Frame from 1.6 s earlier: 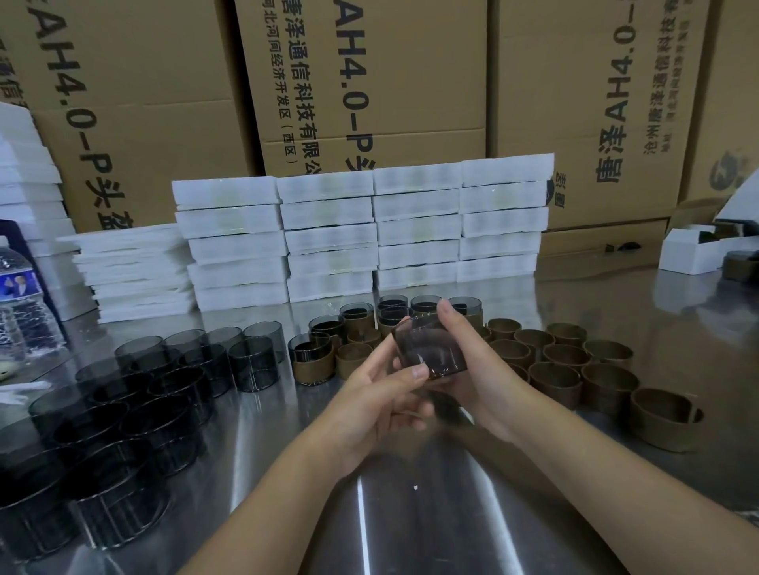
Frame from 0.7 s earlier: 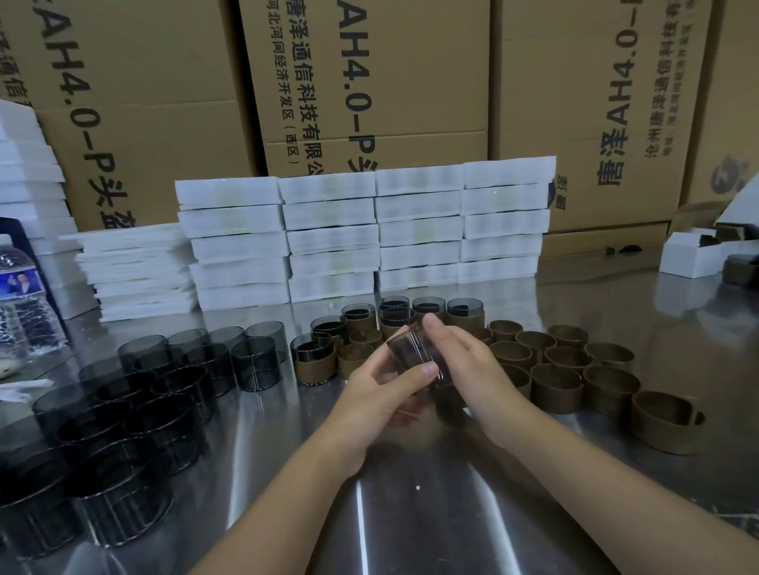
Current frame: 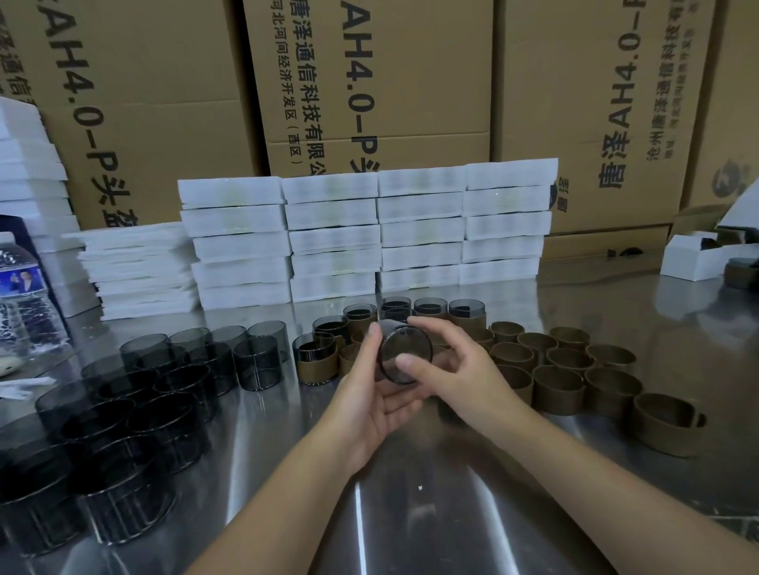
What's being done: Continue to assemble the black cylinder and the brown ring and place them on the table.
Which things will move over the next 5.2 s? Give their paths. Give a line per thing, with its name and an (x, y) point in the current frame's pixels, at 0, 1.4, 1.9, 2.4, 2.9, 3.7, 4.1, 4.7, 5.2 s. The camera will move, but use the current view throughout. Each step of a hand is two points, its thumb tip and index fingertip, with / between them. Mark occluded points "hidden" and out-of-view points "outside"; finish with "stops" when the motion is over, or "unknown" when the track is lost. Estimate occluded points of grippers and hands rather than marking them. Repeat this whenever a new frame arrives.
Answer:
black translucent cylinder: (403, 351) (429, 361) (416, 364) (381, 354) (376, 354) (398, 379) (412, 371) (405, 363) (410, 355)
brown ring: hidden hidden hidden (451, 389) (428, 347) (427, 353) (424, 355) (409, 348) (400, 356)
left hand: (384, 326)/(425, 352) (403, 337)/(427, 349) (427, 364)/(409, 337) (391, 342)/(379, 340) (386, 340)/(376, 343) (402, 331)/(420, 345) (424, 356)/(419, 347) (414, 349)/(416, 348) (413, 369)/(401, 337)
right hand: (391, 362)/(400, 318) (416, 330)/(407, 330) (446, 316)/(419, 343) (426, 381)/(433, 369) (428, 362)/(433, 357) (400, 367)/(414, 332) (399, 381)/(414, 316) (407, 362)/(413, 306) (427, 352)/(416, 324)

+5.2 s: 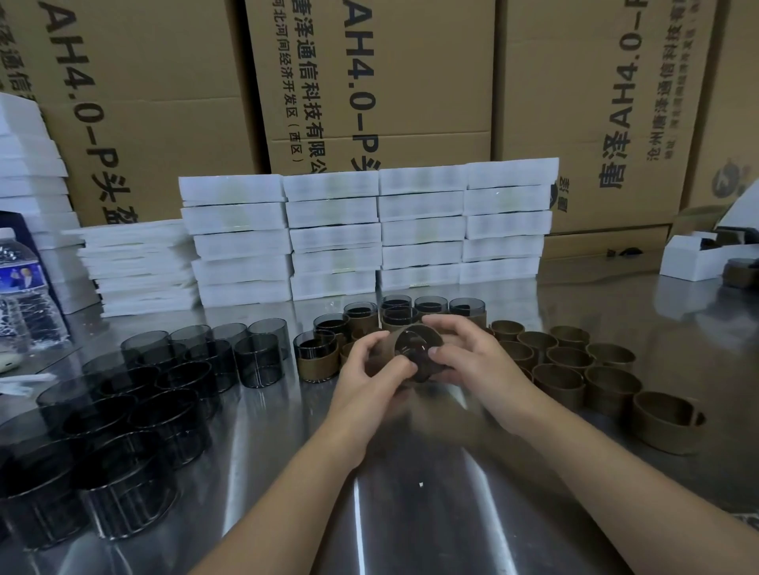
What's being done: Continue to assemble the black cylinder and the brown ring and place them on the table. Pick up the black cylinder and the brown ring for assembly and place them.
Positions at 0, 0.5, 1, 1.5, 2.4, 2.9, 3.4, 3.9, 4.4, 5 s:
black translucent cylinder: (412, 353) (406, 359) (421, 351) (427, 353) (431, 360) (423, 353) (340, 351) (321, 360) stops
brown ring: (401, 353) (400, 358) (415, 355) (422, 361) (428, 367) (420, 361) (346, 354) (330, 367) (323, 376) (323, 376)
left hand: (415, 366)/(403, 335) (425, 375)/(404, 332) (423, 351)/(415, 328) (419, 345)/(432, 335) (416, 347)/(434, 335) (424, 346)/(425, 332) (360, 368)/(331, 335) (326, 383)/(323, 343) (300, 364)/(273, 321) (288, 389)/(263, 362)
right hand: (428, 350)/(418, 322) (433, 355)/(414, 338) (438, 306)/(408, 332) (438, 310)/(409, 337) (439, 321)/(418, 341) (433, 318)/(407, 335) (426, 336)/(410, 357) (424, 340)/(409, 360) (418, 346)/(405, 364) (415, 352)/(402, 369)

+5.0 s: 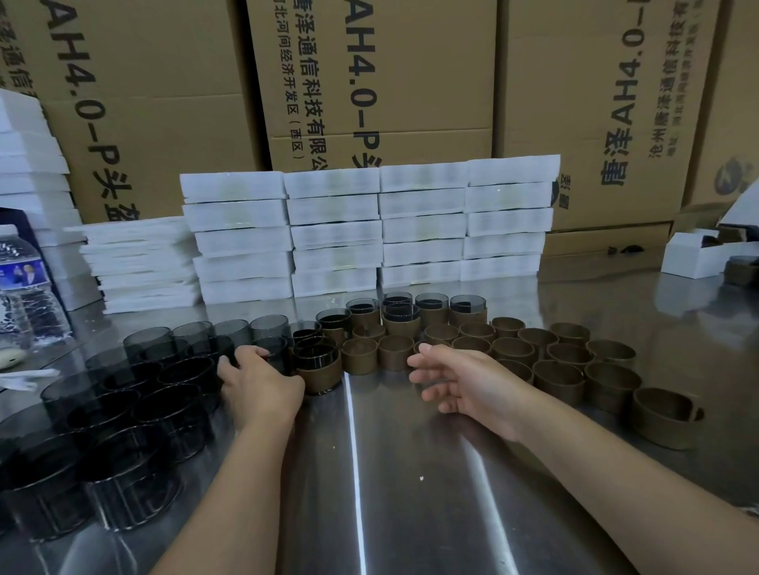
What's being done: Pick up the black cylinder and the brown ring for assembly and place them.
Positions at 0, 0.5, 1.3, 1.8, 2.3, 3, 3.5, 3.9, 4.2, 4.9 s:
black translucent cylinder: (317, 360) (341, 356) stops
brown ring: (319, 373) (343, 368) hidden hidden hidden hidden (346, 368) stops
black translucent cylinder: (268, 358) (303, 356) (423, 361) (409, 363) (411, 370) (413, 375) (417, 370) (419, 366) (419, 369) (424, 377)
left hand: (290, 385)/(264, 358) (316, 371)/(285, 347) (446, 403)/(427, 322) (432, 399)/(431, 349) (436, 406)/(433, 357) (432, 412)/(427, 354) (417, 405)/(410, 333) (424, 404)/(432, 340) (439, 414)/(421, 351) (448, 424)/(412, 370)
right hand: (415, 347)/(403, 364) (413, 350)/(402, 366) (443, 313)/(406, 353) (393, 361)/(393, 342) (385, 400)/(389, 350) (383, 406)/(399, 352) (388, 399)/(401, 339) (388, 390)/(403, 338) (387, 392)/(400, 347) (383, 384)/(398, 362)

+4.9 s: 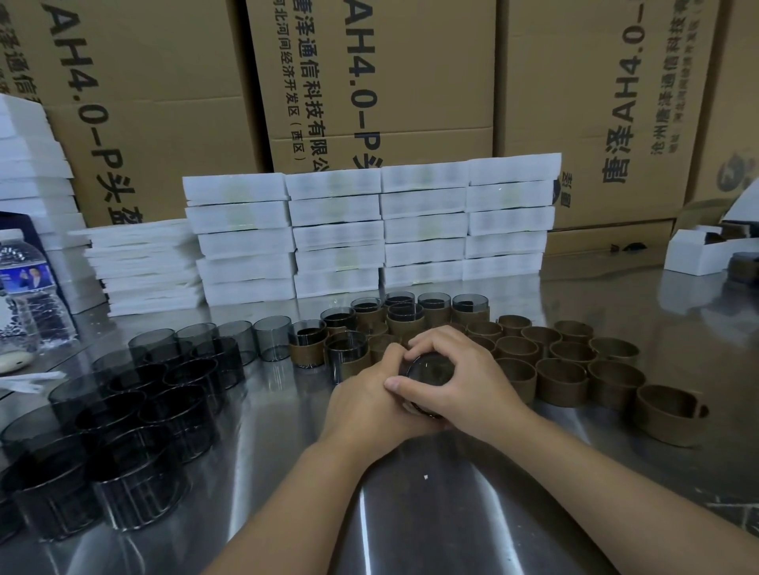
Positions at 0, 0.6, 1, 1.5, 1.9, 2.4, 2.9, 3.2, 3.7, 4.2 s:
black translucent cylinder: (427, 376) (426, 371) (428, 366) (428, 375) (424, 370) (407, 355) (390, 343) (383, 341) (385, 341) (392, 346)
left hand: (451, 423)/(415, 370) (446, 415)/(428, 343) (447, 411)/(428, 355) (452, 414)/(424, 361) (449, 404)/(421, 353) (439, 391)/(395, 340) (422, 375)/(380, 336) (416, 367)/(371, 328) (413, 366)/(379, 334) (420, 374)/(391, 347)
right hand: (386, 384)/(401, 362) (390, 382)/(412, 345) (395, 363)/(414, 348) (408, 338)/(418, 354) (423, 322)/(425, 336) (427, 321)/(428, 332) (417, 330)/(421, 333) (407, 341)/(413, 334) (392, 360)/(408, 334) (392, 368)/(406, 339)

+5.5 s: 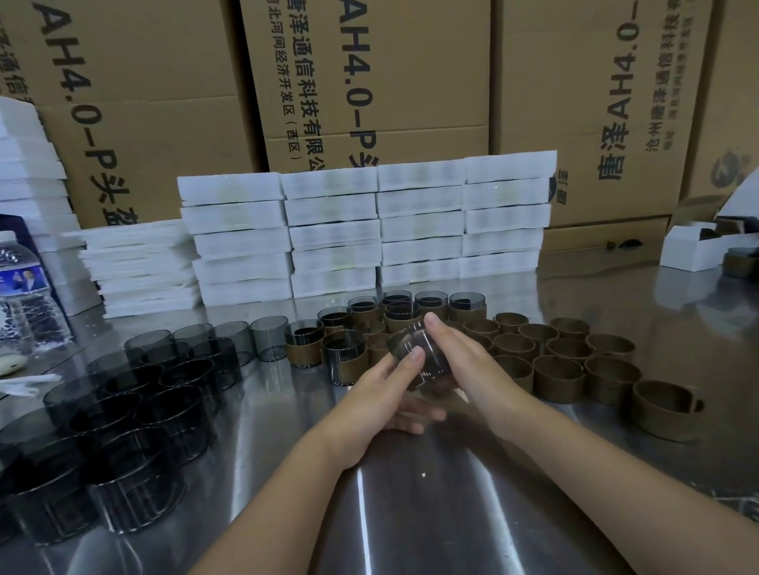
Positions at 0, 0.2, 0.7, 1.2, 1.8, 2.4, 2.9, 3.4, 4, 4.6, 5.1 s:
black translucent cylinder: (420, 354) (424, 354) (432, 350) (434, 350) (434, 355) (428, 358) (436, 351) (436, 356) stops
right hand: (425, 316)/(401, 340) (423, 319)/(400, 340) (414, 332)/(424, 330) (435, 308)/(403, 337) (420, 331)/(429, 327) (425, 324)/(424, 330) (439, 304)/(411, 337) (438, 306)/(427, 335) (415, 326)/(426, 329) (431, 310)/(415, 339) (441, 303)/(414, 336)

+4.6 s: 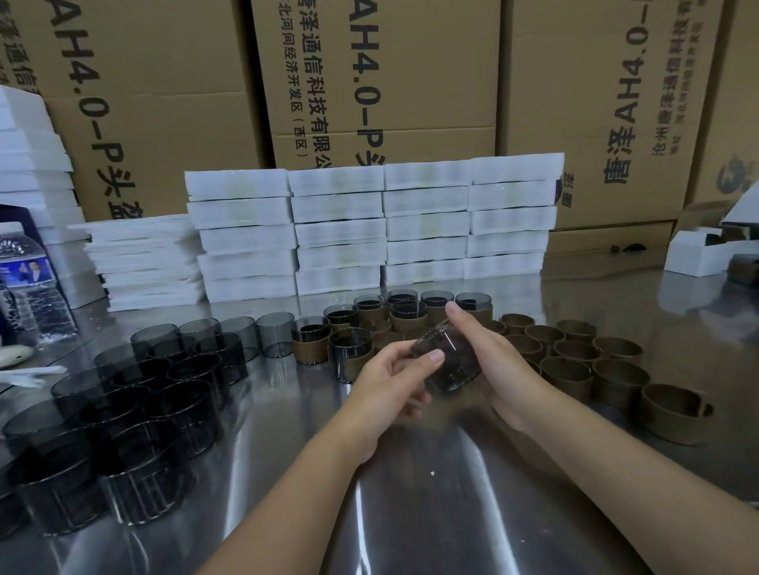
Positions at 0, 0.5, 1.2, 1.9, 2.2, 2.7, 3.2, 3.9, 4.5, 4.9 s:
black translucent cylinder: (446, 357) (450, 354) (436, 359) (431, 352) (413, 348) (427, 351) (427, 358) (394, 347) (377, 346) (375, 348)
brown ring: hidden hidden hidden hidden hidden hidden hidden (440, 361) (436, 383) (448, 363)
left hand: (440, 353)/(437, 347) (437, 355)/(451, 344) (438, 350)/(433, 332) (416, 332)/(444, 355) (393, 323)/(432, 353) (405, 328)/(440, 373) (403, 333)/(433, 343) (397, 335)/(395, 333) (380, 330)/(374, 332) (379, 330)/(359, 320)
right hand: (442, 309)/(424, 338) (451, 302)/(422, 334) (439, 308)/(414, 343) (447, 308)/(421, 335) (414, 341)/(411, 313) (410, 356)/(413, 321) (416, 334)/(413, 328) (450, 337)/(435, 317) (415, 385)/(445, 386) (424, 349)/(458, 370)

